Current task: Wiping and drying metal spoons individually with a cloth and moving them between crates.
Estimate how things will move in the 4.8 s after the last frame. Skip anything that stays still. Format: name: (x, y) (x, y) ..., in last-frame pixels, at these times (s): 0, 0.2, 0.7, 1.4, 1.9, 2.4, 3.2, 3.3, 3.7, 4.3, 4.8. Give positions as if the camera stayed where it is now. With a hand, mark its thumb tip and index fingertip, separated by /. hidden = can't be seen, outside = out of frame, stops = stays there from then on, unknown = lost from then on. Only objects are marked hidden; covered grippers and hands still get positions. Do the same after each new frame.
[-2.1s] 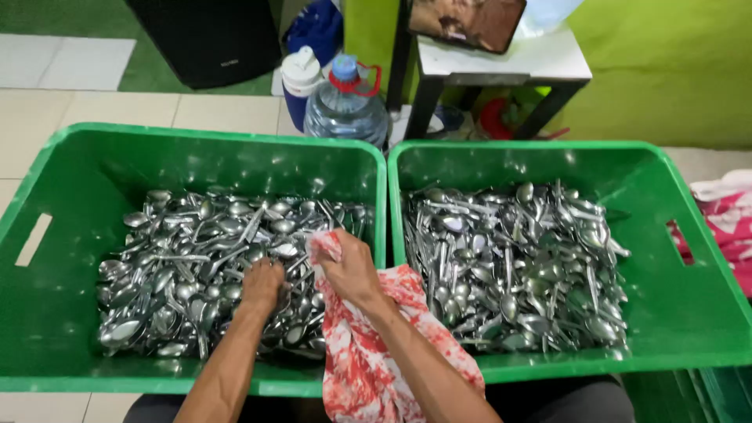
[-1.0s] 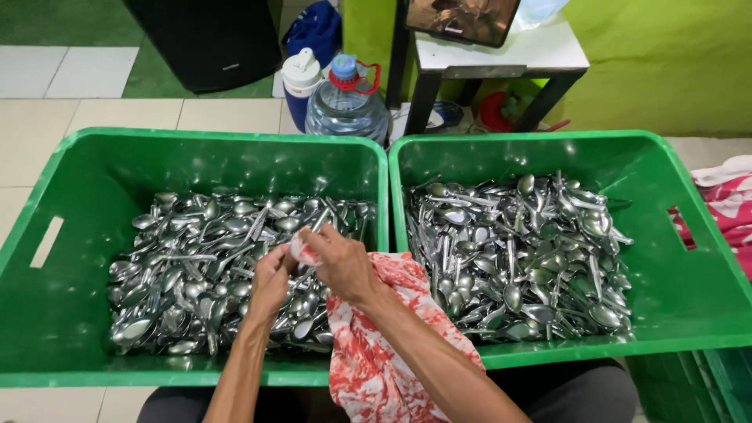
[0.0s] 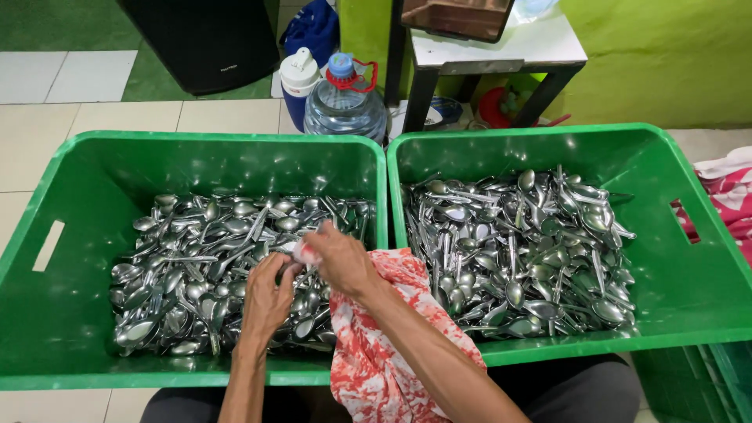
metal spoon: (296, 260) (304, 256) (305, 256) (320, 254) (323, 258) (294, 282) (314, 265) (307, 262) (316, 270) (316, 264) (306, 262)
left hand: (295, 268)/(298, 275) (289, 273)/(292, 278) (292, 272)/(298, 279) (310, 266)/(309, 277) (331, 267)/(337, 260) (290, 261)/(300, 246) (315, 276)/(318, 296) (308, 271)/(316, 291) (313, 291)/(316, 296) (303, 277)/(308, 297) (308, 277)/(311, 288)
right hand: (324, 261)/(307, 248) (340, 232)/(337, 220) (333, 219)/(324, 230) (330, 228)/(331, 215) (330, 227)/(336, 222) (305, 270)/(308, 266) (326, 230)/(321, 218) (309, 239)/(302, 227) (308, 240)/(308, 235) (330, 220)/(325, 224) (318, 233)/(314, 234)

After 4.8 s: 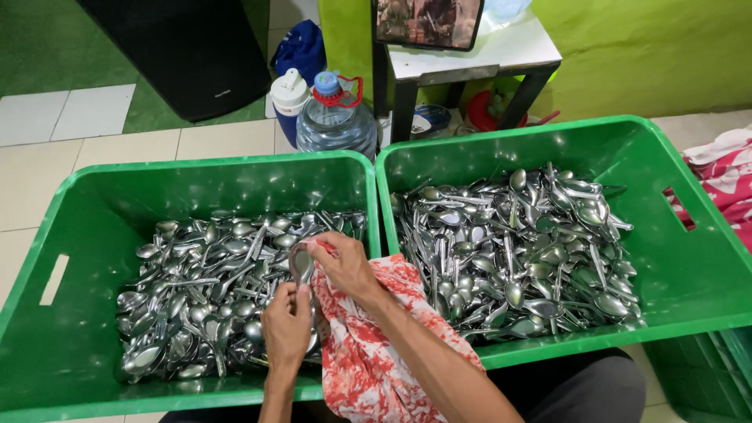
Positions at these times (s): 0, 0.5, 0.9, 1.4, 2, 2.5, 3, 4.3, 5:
metal spoon: (300, 275) (302, 285) (302, 290) (289, 285) (273, 278) (293, 274) (264, 282) (295, 278) (296, 288)
left hand: (304, 289)/(307, 300) (285, 274)/(301, 264) (284, 263)/(299, 247) (284, 267)/(296, 245) (252, 254)/(266, 238) (268, 251)/(290, 236) (239, 266)/(253, 254) (282, 260)/(300, 247) (278, 263)/(293, 249)
right hand: (309, 246)/(307, 247) (313, 256)/(309, 247) (301, 273)/(301, 267) (297, 273)/(304, 270) (292, 313)/(291, 317) (315, 242)/(314, 231) (289, 311)/(281, 296) (299, 281)/(288, 256) (308, 270)/(302, 257)

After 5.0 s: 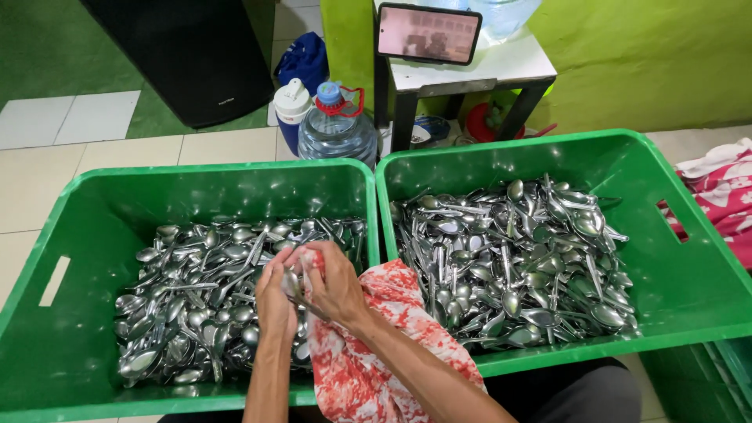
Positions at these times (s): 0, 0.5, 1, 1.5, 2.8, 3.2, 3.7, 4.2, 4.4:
red and white patterned cloth: (376, 340) (383, 343) (382, 345) (383, 345) (385, 325) (380, 344) (380, 346) (382, 340) (382, 339)
metal spoon: (296, 290) (268, 294) (281, 286) (268, 294) hidden hidden hidden hidden hidden
metal spoon: hidden hidden hidden hidden hidden (260, 270) (291, 283) (292, 288) (285, 294)
left hand: (278, 265)/(293, 251) (233, 283)/(247, 278) (271, 265)/(263, 270) (239, 265)/(247, 271) (283, 241)/(284, 235) (272, 265)/(271, 271) (289, 278)/(298, 280) (283, 297)/(292, 301) (264, 315)/(274, 321)
right hand: (308, 272)/(302, 259) (302, 310)/(300, 302) (300, 295)/(287, 271) (294, 319)/(299, 317) (322, 321)/(319, 318) (313, 297)/(320, 293) (301, 275)/(299, 264) (315, 268)/(308, 259) (331, 251)/(322, 251)

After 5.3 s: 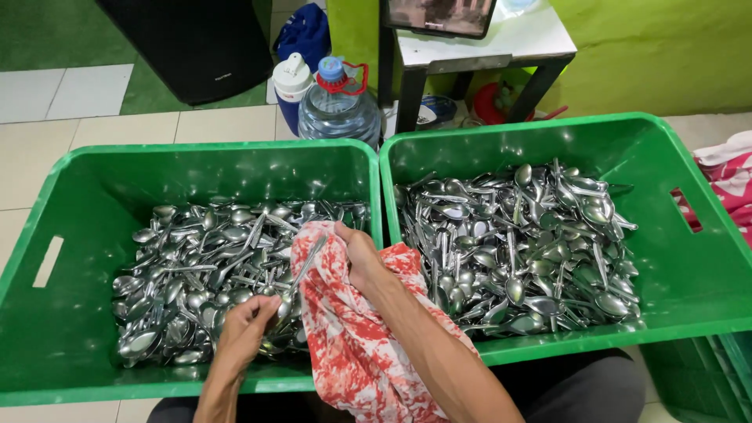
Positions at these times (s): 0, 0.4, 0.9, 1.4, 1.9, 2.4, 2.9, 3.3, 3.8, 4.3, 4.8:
red and white patterned cloth: (369, 327) (373, 331) (379, 333) (366, 333) (378, 336) (381, 338) (383, 332) (378, 327) (379, 329) (381, 325) (384, 335)
metal spoon: (300, 274) (275, 288) (256, 287) (298, 284) (280, 276) (261, 288) (268, 239) (290, 215) (306, 211) (287, 230) (264, 232)
left hand: (276, 301)/(281, 313) (261, 297)/(256, 309) (234, 303)/(231, 304) (296, 282)/(291, 283) (270, 283)/(272, 270) (254, 286)/(253, 288) (255, 264)/(229, 229) (339, 302)/(335, 305) (336, 297)/(328, 313) (297, 239)/(320, 229) (262, 249)/(281, 243)
right hand: (334, 225)/(329, 241) (306, 233)/(294, 249) (295, 267)/(292, 283) (324, 248)/(326, 248) (299, 269)/(274, 267) (280, 292)/(274, 290) (301, 258)/(295, 265) (311, 243)/(303, 246) (321, 238)/(313, 242) (307, 251)/(306, 255) (310, 291)/(307, 289)

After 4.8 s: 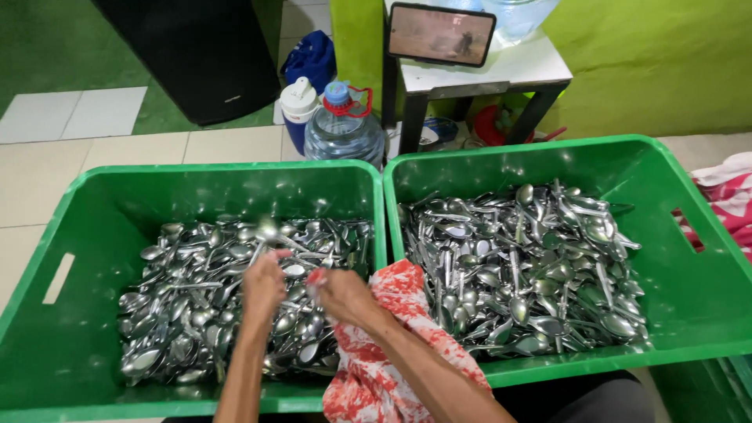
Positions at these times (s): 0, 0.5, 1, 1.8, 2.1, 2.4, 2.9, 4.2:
metal spoon: (271, 241) (311, 282) (319, 281) (300, 259) (307, 270) (319, 264) (317, 263) (325, 240)
left hand: (269, 258)/(287, 252) (306, 287)/(319, 292) (309, 295)/(319, 312) (289, 286)/(300, 289) (301, 291)/(310, 297) (307, 290)/(316, 295) (303, 290)/(314, 294) (326, 274)/(333, 288)
right hand: (315, 301)/(312, 298) (309, 261)/(308, 255) (337, 255)/(330, 241) (338, 249)/(339, 238) (315, 265)/(315, 257) (338, 244)/(342, 235) (339, 235)/(340, 235) (325, 251)/(319, 255)

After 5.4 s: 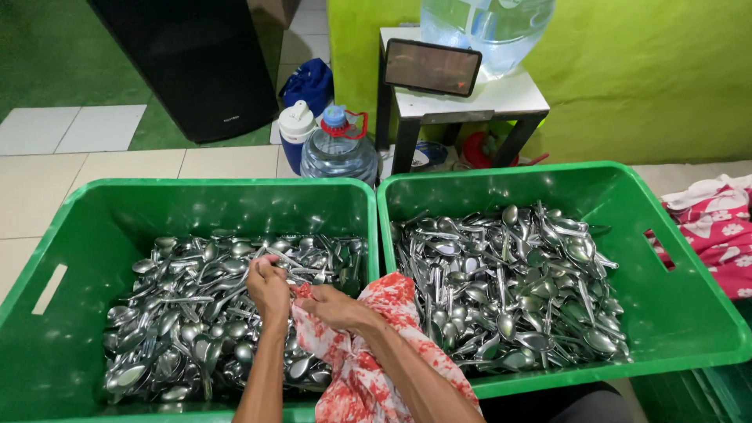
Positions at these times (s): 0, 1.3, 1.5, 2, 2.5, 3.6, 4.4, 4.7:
red and white patterned cloth: (378, 350) (377, 356) (380, 356) (374, 354) (382, 366) (386, 368) (380, 359) (356, 339)
metal spoon: (286, 277) (287, 282) (271, 296) (288, 294) (427, 208) hidden hidden hidden
metal spoon: hidden hidden hidden hidden hidden hidden (268, 247) (272, 262)
left hand: (265, 261)/(281, 260) (275, 263)/(280, 257) (239, 272)/(253, 263) (246, 261)/(261, 263) (306, 225)/(303, 215) (268, 297)/(254, 283) (264, 282)/(272, 273) (279, 296)/(288, 291)
right hand: (299, 308)/(306, 318) (301, 298)/(314, 301) (307, 285)/(316, 302) (308, 298)/(305, 310) (300, 324)/(309, 331) (312, 348)/(319, 346) (320, 329)/(322, 325) (349, 240)/(343, 240)

